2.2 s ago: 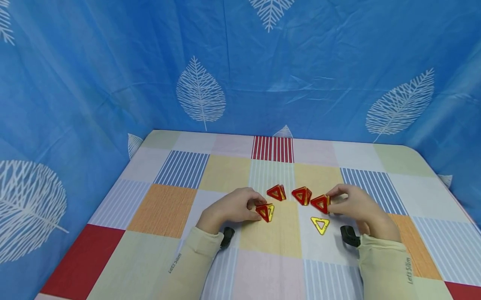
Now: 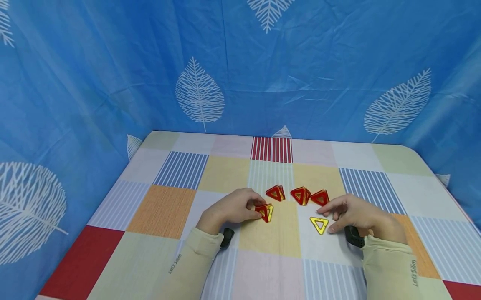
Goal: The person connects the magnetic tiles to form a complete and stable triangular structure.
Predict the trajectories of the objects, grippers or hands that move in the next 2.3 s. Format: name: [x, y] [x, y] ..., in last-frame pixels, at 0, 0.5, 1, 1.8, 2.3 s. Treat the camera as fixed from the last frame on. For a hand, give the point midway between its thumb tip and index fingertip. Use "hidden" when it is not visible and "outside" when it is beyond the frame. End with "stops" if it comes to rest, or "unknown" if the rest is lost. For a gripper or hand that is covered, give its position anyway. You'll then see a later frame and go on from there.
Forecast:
yellow triangular magnetic tile: [319, 224] [318, 223] [306, 215] [279, 212] hidden
right hand: [325, 223] [324, 225] [313, 218] [284, 214] [276, 214]

